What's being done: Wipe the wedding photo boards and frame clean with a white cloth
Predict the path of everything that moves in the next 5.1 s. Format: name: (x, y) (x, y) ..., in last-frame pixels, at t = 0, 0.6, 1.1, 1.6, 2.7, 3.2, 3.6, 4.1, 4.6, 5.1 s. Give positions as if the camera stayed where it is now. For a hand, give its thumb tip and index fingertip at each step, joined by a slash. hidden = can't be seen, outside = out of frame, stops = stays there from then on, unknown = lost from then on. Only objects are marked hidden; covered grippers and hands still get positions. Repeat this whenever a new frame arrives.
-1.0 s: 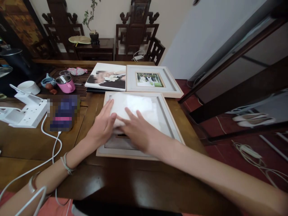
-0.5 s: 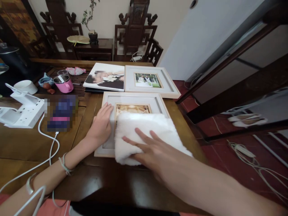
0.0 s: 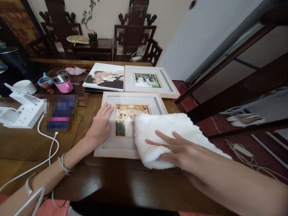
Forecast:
white fluffy cloth: (169, 139) (162, 141) (174, 114) hidden (167, 99) (169, 104) (170, 107) (170, 126) (165, 132) (155, 101)
right hand: (183, 163)/(151, 164) (161, 162)/(148, 167) (183, 134)/(163, 136) unknown

